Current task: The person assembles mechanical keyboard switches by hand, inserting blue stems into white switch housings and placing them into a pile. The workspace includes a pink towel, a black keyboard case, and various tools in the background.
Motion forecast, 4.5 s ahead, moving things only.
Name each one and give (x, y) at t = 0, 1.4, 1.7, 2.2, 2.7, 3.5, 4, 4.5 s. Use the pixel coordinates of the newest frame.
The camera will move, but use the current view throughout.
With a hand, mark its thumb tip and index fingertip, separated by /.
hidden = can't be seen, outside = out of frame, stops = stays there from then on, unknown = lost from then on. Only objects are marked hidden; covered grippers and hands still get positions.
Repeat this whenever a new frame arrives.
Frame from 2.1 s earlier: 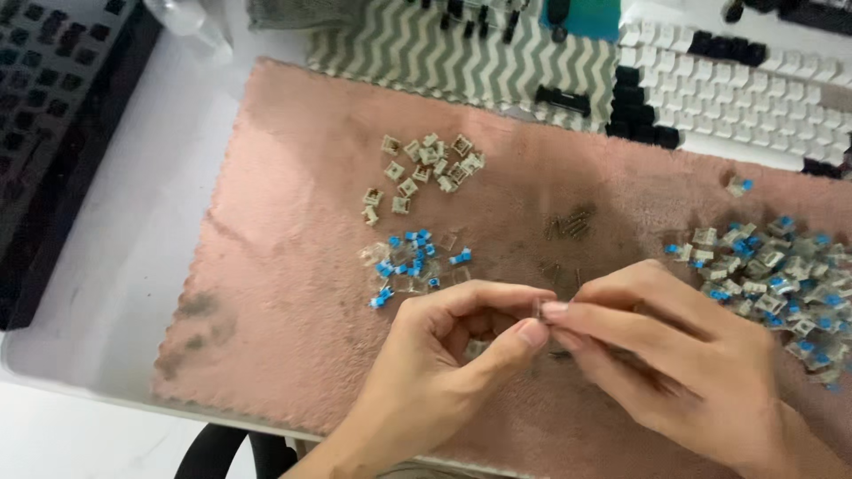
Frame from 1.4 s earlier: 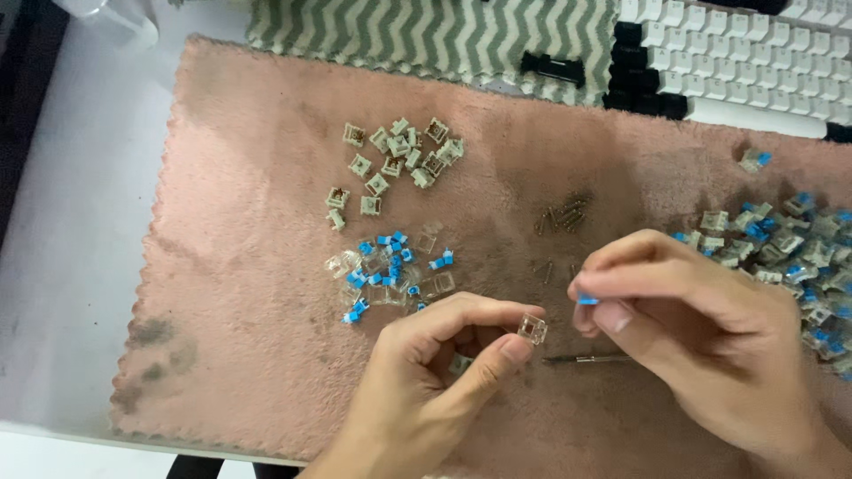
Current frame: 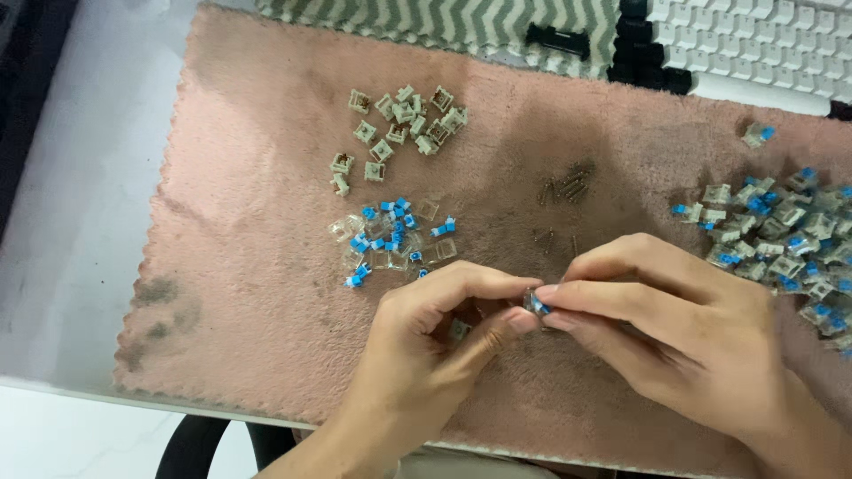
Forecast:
clear switch top housing: (534, 302) (538, 302) (538, 305) (533, 296) (490, 264) (478, 251) (525, 301) (533, 316)
blue switch stem: (539, 305) (540, 305) (540, 305) (535, 297) (492, 264) (478, 252) (525, 301) (533, 314)
small metal spring: (547, 241) (547, 241) (547, 241) (547, 241) (547, 241) (547, 242) (551, 269) (556, 303)
left hand: (533, 320)/(538, 294) (534, 319)/(536, 293) (534, 322)/(534, 294) (529, 319)/(528, 280) (491, 291)/(505, 247) (464, 263)/(496, 247) (528, 332)/(526, 291) (544, 343)/(537, 305)
right hand: (555, 322)/(538, 295) (553, 308)/(556, 300) (553, 306)/(557, 298) (554, 302)/(559, 279) (583, 240)/(569, 232) (565, 255)/(556, 236) (598, 281)/(551, 274) (590, 307)/(572, 306)

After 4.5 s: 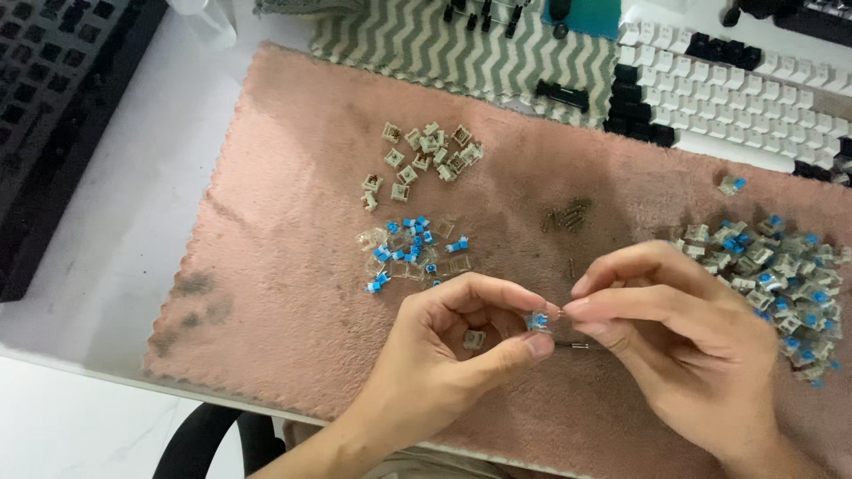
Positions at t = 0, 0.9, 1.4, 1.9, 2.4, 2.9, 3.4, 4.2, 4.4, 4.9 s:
clear switch top housing: (538, 322) (517, 293) (534, 307) (534, 315) (538, 320) (545, 324) (545, 316) (551, 328) stops
blue switch stem: (538, 321) (517, 293) (533, 308) (533, 315) (532, 322) (544, 324) (544, 319) (550, 330) (555, 331) (548, 328)
small metal spring: (558, 314) (545, 309) (537, 306) (544, 310) (550, 315) (560, 326) (559, 316) (563, 329) hidden hidden
white switch bottom housing: (474, 341) (465, 325) (539, 311) (621, 295) (605, 308) (598, 312) (609, 293) (582, 329) (573, 330) (569, 327)
left hand: (547, 346)/(542, 314) (519, 321)/(523, 287) (534, 330)/(531, 298) (537, 344)/(537, 307) (537, 349)/(542, 304) (541, 353)/(551, 306) (538, 343)/(553, 295) (535, 334)/(555, 316) (542, 339)/(559, 318) (553, 356)/(557, 318)
right hand: (587, 318)/(572, 315) (558, 336)/(590, 299) (520, 344)/(540, 354) (641, 307)/(619, 244) (625, 322)/(600, 292) (607, 330)/(598, 298) (625, 320)/(608, 282) (587, 343)/(597, 303) (583, 342)/(586, 311) (575, 341)/(574, 316)

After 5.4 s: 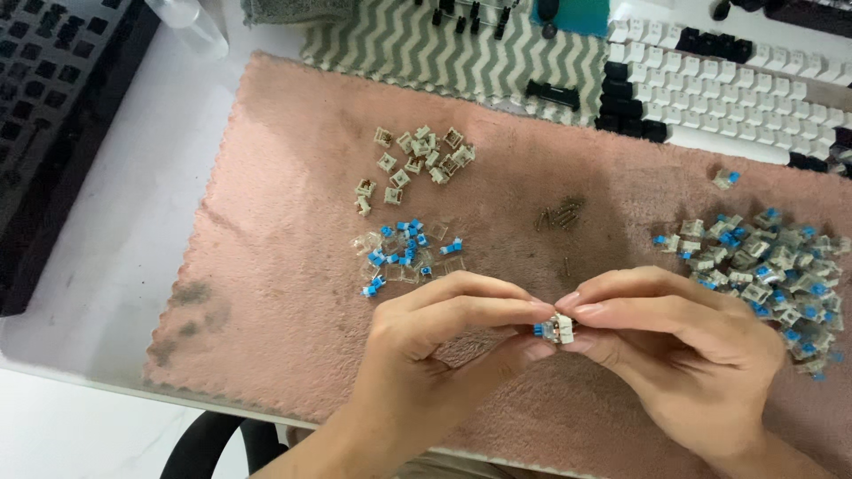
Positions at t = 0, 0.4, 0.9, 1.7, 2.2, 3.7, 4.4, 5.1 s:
clear switch top housing: (549, 330) (548, 328) (553, 330) (552, 340) (554, 332) (537, 339) (625, 406) hidden
white switch bottom housing: (563, 330) (561, 328) (565, 330) (560, 344) (559, 338) (543, 340) (628, 409) hidden
left hand: (551, 346)/(549, 317) (550, 358)/(551, 313) (541, 345)/(558, 315) (548, 360)/(557, 333) (554, 351)/(561, 326) (545, 359)/(548, 339) (632, 435)/(647, 423) (477, 264)/(482, 261)
right hand: (572, 344)/(580, 319) (573, 353)/(575, 324) (585, 325)/(577, 317) (569, 348)/(569, 332) (574, 335)/(570, 324) (550, 345)/(542, 334) (622, 405)/(647, 401) (777, 338)/(785, 336)

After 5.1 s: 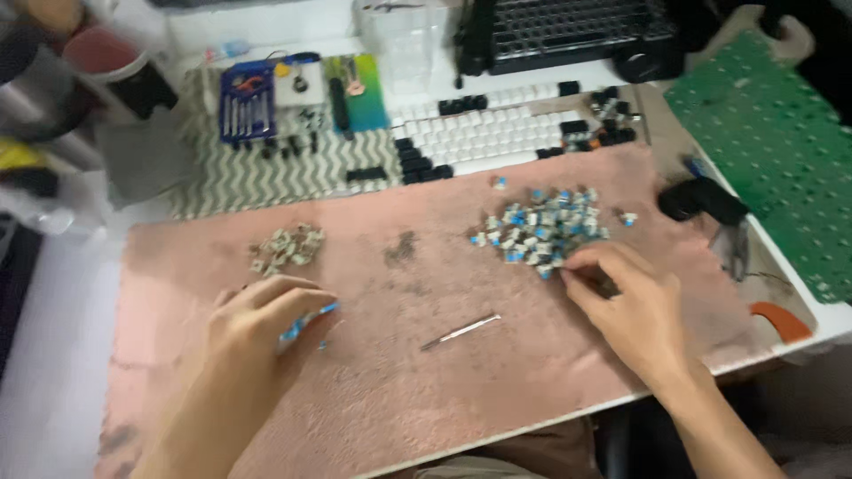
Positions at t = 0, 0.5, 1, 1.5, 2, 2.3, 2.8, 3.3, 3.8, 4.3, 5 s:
clear switch top housing: hidden hidden hidden hidden (319, 278) (335, 288) (340, 282) (347, 294) (350, 290) (357, 293) (347, 294)
blue switch stem: hidden hidden hidden hidden (354, 272) (363, 281) (363, 285) (363, 291) (365, 291) (367, 292) (354, 294)
left hand: (333, 314)/(334, 311) (265, 317)/(278, 307) (283, 293)/(294, 295) (302, 294)/(305, 296) (327, 291)/(318, 269) (353, 307)/(338, 282) (347, 298)/(344, 251) (346, 300)/(345, 293) (351, 300)/(347, 251) (338, 305)/(358, 298) (339, 297)/(341, 270)
right hand: (570, 275)/(571, 271) (427, 285)/(412, 272) (410, 278)/(406, 275) (342, 304)/(315, 299) (365, 274)/(359, 273) (377, 283)/(365, 277) (380, 290)/(369, 282) (385, 296)/(368, 284) (385, 300)/(376, 287) (390, 299)/(382, 289) (385, 301)/(370, 295)

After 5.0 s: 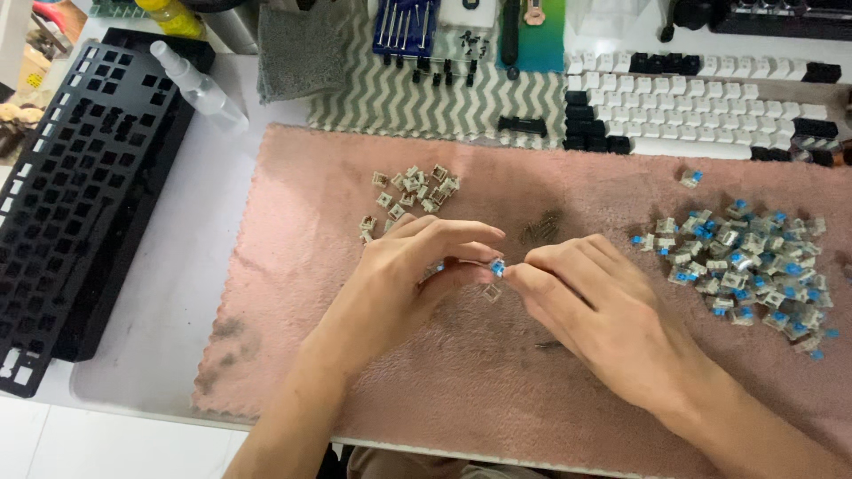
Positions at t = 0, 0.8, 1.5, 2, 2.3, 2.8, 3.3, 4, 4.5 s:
clear switch top housing: (494, 267) (491, 265) (492, 273) (496, 281) (496, 286) (490, 266) (491, 270) (496, 278) (456, 229)
blue switch stem: (498, 267) (501, 269) (498, 272) (499, 279) (496, 285) (491, 265) (491, 270) (496, 278) (456, 229)
left hand: (483, 267)/(496, 237) (497, 289)/(502, 254) (493, 284)/(500, 264) (498, 299)/(498, 278) (500, 298)/(502, 283) (496, 286)/(502, 262) (497, 296)/(491, 269) (501, 305)/(496, 274) (457, 255)/(456, 227)
right hand: (524, 284)/(513, 273) (522, 281)/(515, 273) (512, 275)/(507, 293) (510, 279)/(505, 295) (507, 280)/(505, 296) (508, 276)/(493, 279) (527, 278)/(523, 263) (521, 288)/(501, 274) (534, 237)/(519, 216)

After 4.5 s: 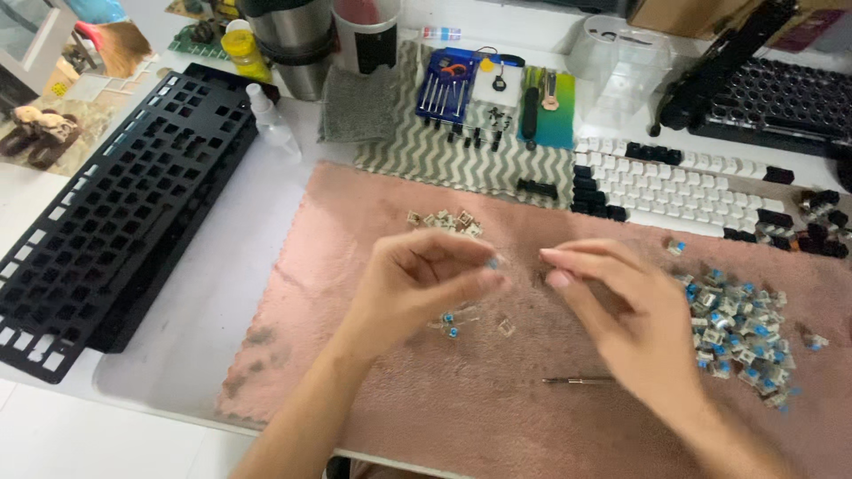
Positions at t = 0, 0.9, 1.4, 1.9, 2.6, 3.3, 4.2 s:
clear switch top housing: (494, 262) (470, 248) (514, 312) (514, 313) (520, 319) (521, 321) (530, 320)
blue switch stem: (494, 262) (507, 295) (514, 312) (513, 313) (513, 319) (514, 322) (526, 323)
white switch bottom housing: hidden (548, 261) (564, 303) (558, 321) (552, 332) (542, 331) (537, 318)
left hand: (493, 283)/(493, 261) (465, 261)/(479, 235) (513, 331)/(514, 307) (516, 336)/(516, 304) (521, 343)/(520, 306) (521, 340)/(519, 310) (520, 332)/(528, 301)
right hand: (553, 277)/(542, 258) (562, 275)/(541, 244) (574, 320)/(560, 292) (562, 337)/(555, 311) (556, 344)/(551, 317) (546, 344)/(553, 325) (542, 342)/(548, 320)

